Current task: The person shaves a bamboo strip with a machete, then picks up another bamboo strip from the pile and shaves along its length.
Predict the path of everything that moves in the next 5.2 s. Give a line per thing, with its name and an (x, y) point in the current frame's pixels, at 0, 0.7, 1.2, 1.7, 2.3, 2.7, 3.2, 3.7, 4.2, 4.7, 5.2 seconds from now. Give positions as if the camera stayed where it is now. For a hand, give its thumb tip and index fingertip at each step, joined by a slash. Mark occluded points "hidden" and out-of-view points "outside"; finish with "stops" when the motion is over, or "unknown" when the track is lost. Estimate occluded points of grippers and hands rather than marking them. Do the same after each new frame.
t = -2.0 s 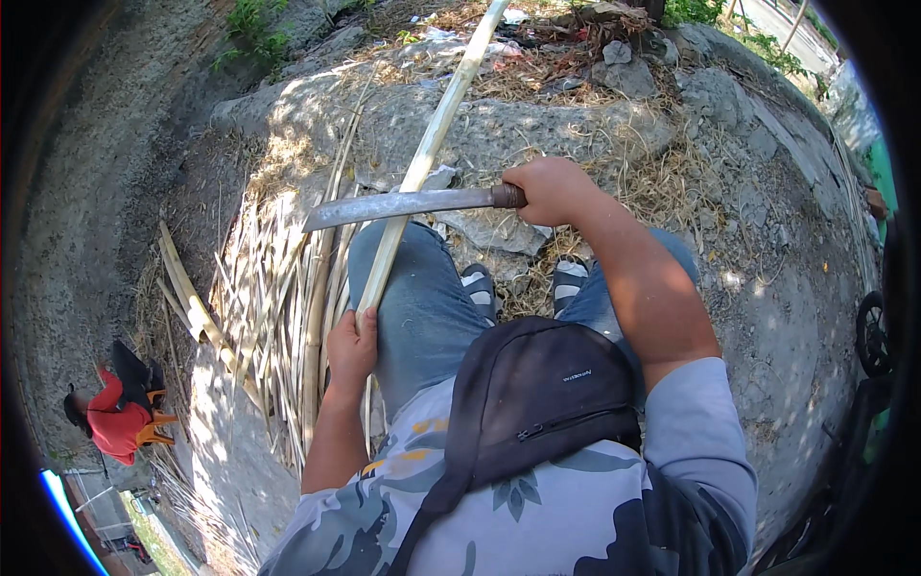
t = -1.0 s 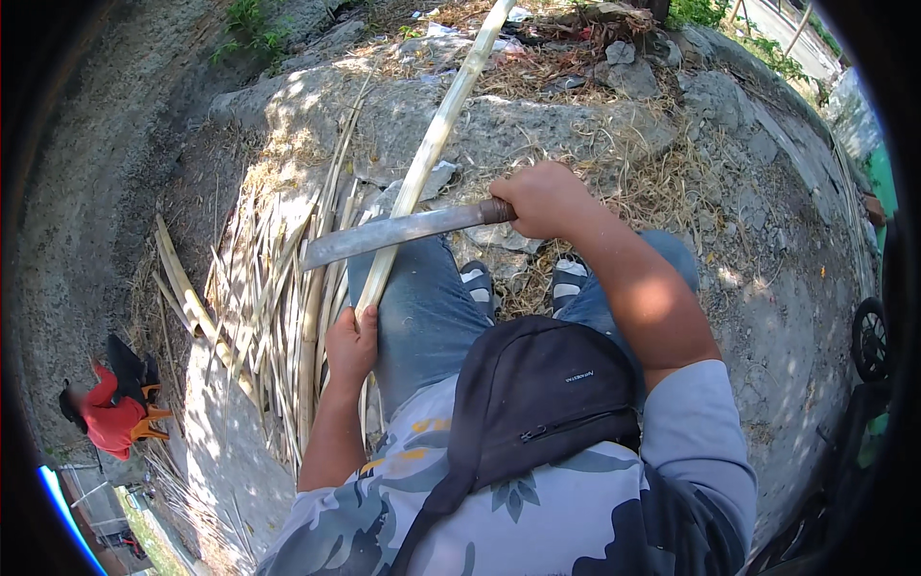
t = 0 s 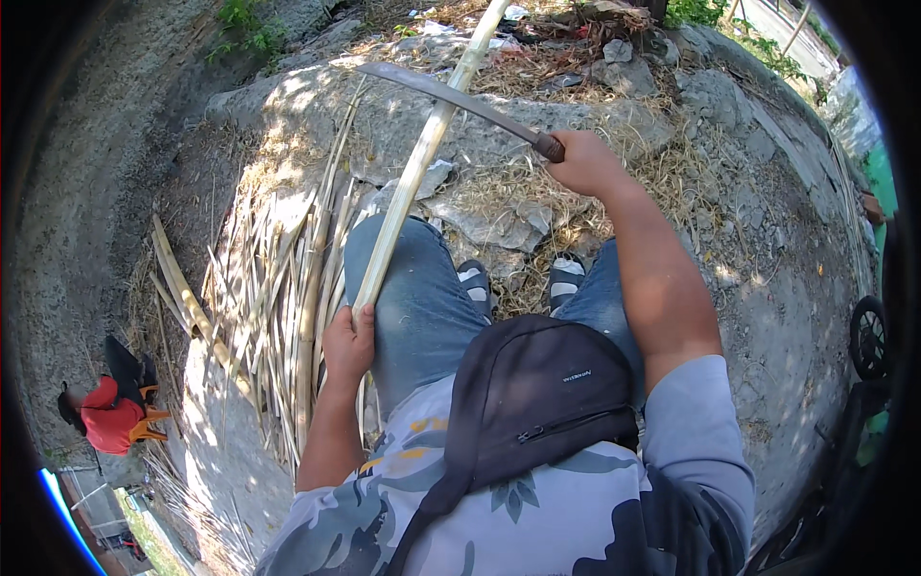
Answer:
machete: (472, 105) (444, 155) (417, 221) (423, 214) (421, 214) (421, 213) (413, 221) (419, 182) (503, 77) (447, 143) (420, 209)
right hand: (552, 169)/(549, 158) (546, 185)/(542, 173) (517, 214)/(510, 202) (523, 209)/(518, 196) (524, 211)/(516, 199) (524, 210)/(515, 198) (513, 214)/(507, 202) (519, 200)/(515, 188) (561, 159)/(565, 151) (547, 172)/(542, 159) (520, 205)/(515, 193)

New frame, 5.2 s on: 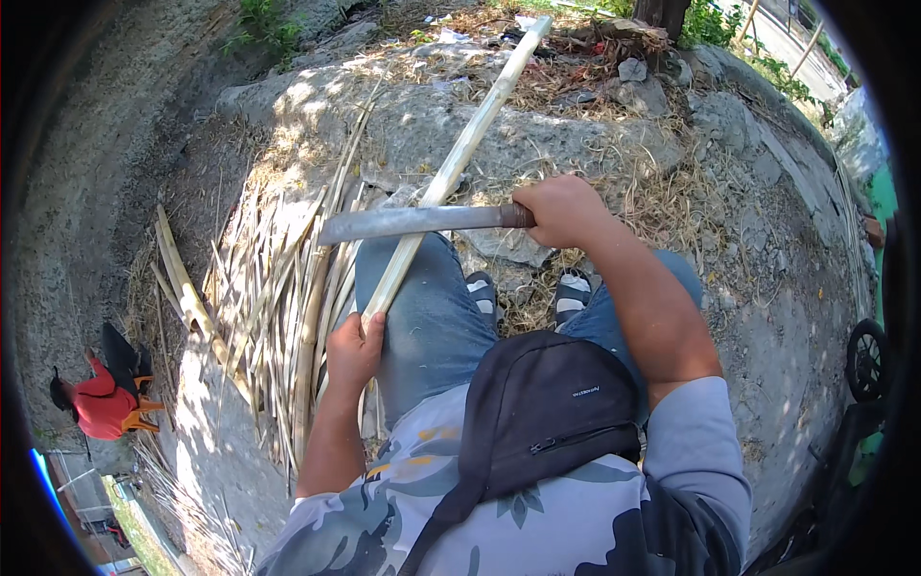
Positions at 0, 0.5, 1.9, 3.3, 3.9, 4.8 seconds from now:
machete: (436, 219) (512, 105) (449, 200) (455, 182) (431, 236) (444, 180)
right hand: (536, 221)/(531, 209) (573, 182)/(571, 171) (552, 212)/(545, 200) (558, 198)/(555, 185) (533, 225)/(526, 212) (547, 207)/(543, 194)

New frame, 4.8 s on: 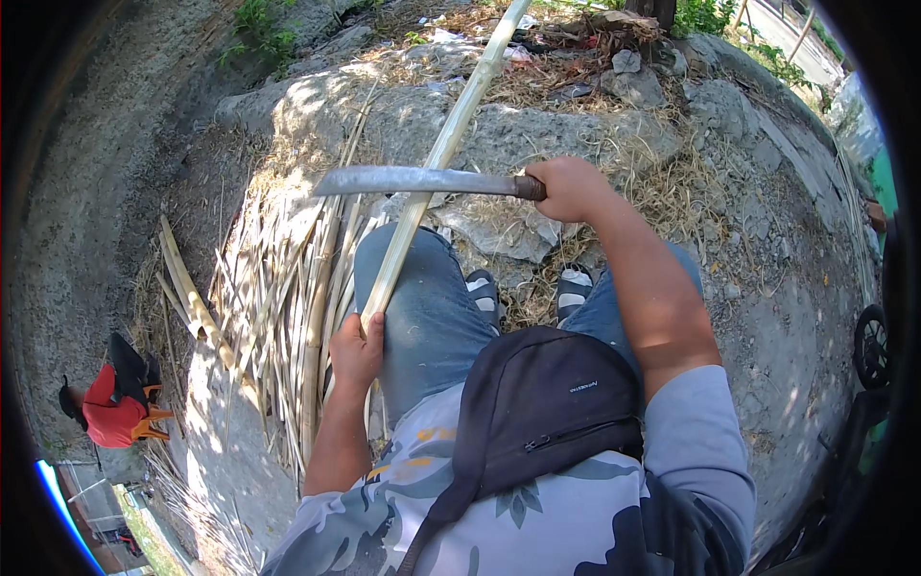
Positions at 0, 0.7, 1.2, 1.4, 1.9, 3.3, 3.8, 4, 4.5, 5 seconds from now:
machete: (439, 180) (428, 223) (455, 146) (446, 171) (437, 193) (448, 172) (441, 208) (439, 208) (443, 194) (463, 145)
right hand: (542, 203)/(537, 191) (531, 217)/(525, 207) (550, 199)/(545, 187) (545, 203)/(540, 192) (539, 213)/(533, 201) (546, 201)/(541, 189) (544, 215)/(535, 202) (543, 217)/(535, 204) (544, 210)/(537, 198) (556, 190)/(551, 177)

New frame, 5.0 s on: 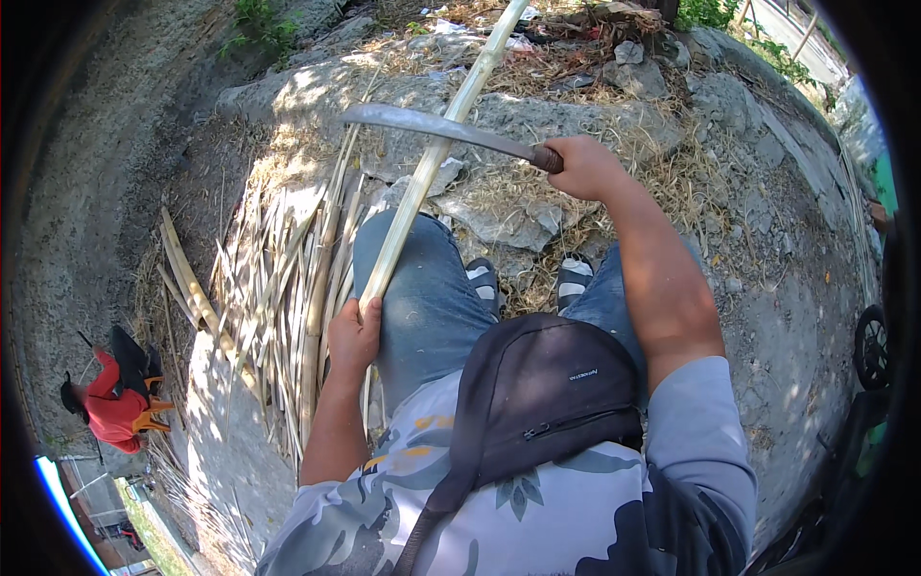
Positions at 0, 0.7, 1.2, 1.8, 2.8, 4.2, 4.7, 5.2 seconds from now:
machete: (460, 131) (481, 102) (424, 220) (432, 178) (425, 209) stops
long pale bamboo strip: (435, 153) (436, 155) (433, 155) (434, 152) (429, 156) (425, 161) (422, 164) (420, 167)
right hand: (555, 176)/(549, 163) (556, 171)/(551, 158) (524, 209)/(518, 196) (536, 195)/(529, 184) (528, 210)/(522, 198) (526, 213)/(519, 201) stops

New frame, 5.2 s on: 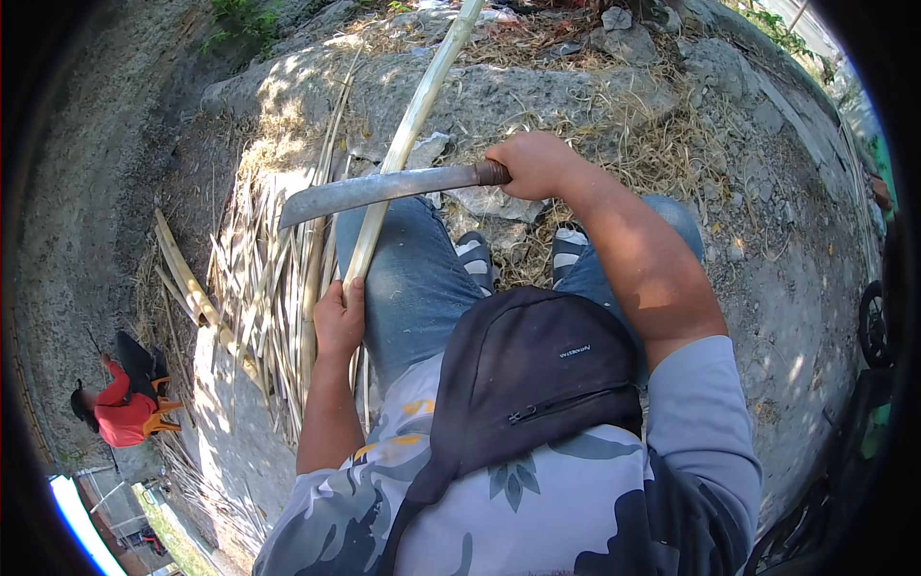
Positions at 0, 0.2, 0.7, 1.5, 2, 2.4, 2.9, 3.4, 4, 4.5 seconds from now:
machete: (403, 183) (402, 181) (456, 63) (448, 77) (462, 62) (441, 98) (420, 153) (428, 89) (398, 178) (404, 170)
long pale bamboo strip: (401, 143) (400, 140) (406, 134) (407, 134) (420, 127) (429, 115) (433, 116) (421, 109) (422, 101) (424, 125)
left hand: (359, 279)/(352, 299) (360, 278)/(351, 300) (364, 279)/(352, 299) (364, 280)/(352, 301) (367, 279)/(351, 301) (368, 280)/(353, 302) (369, 278)/(356, 297) (364, 289)/(352, 305) (358, 297)/(346, 312) (358, 294)/(344, 312)
right hand: (510, 183)/(503, 174) (510, 176)/(504, 166) (540, 134)/(534, 121) (540, 135)/(541, 120) (545, 139)/(544, 126) (536, 143)/(538, 128) (521, 158)/(522, 141) (531, 132)/(536, 118) (523, 154)/(525, 138) (535, 162)/(534, 147)

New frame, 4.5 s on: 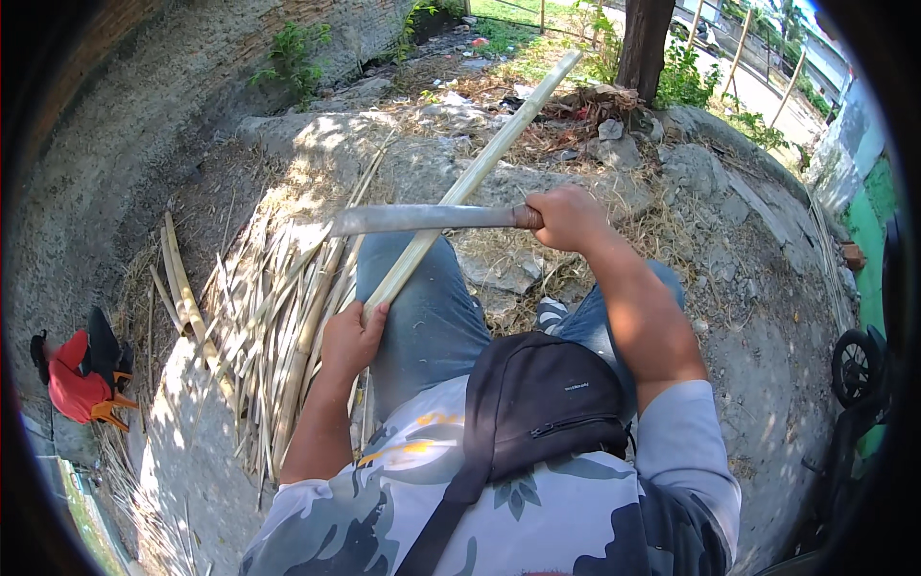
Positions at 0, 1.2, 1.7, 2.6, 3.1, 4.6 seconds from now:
machete: (443, 216) (501, 147) (456, 212) (463, 215) (449, 226) (444, 248)
long pale bamboo strip: (466, 184) (470, 185) (475, 189) (438, 244) (433, 248) (474, 211)
right hand: (540, 224)/(540, 213) (556, 210)/(556, 198) (539, 219)/(538, 208) (539, 231)/(539, 220) (528, 234)/(530, 223) (527, 236)/(527, 226)

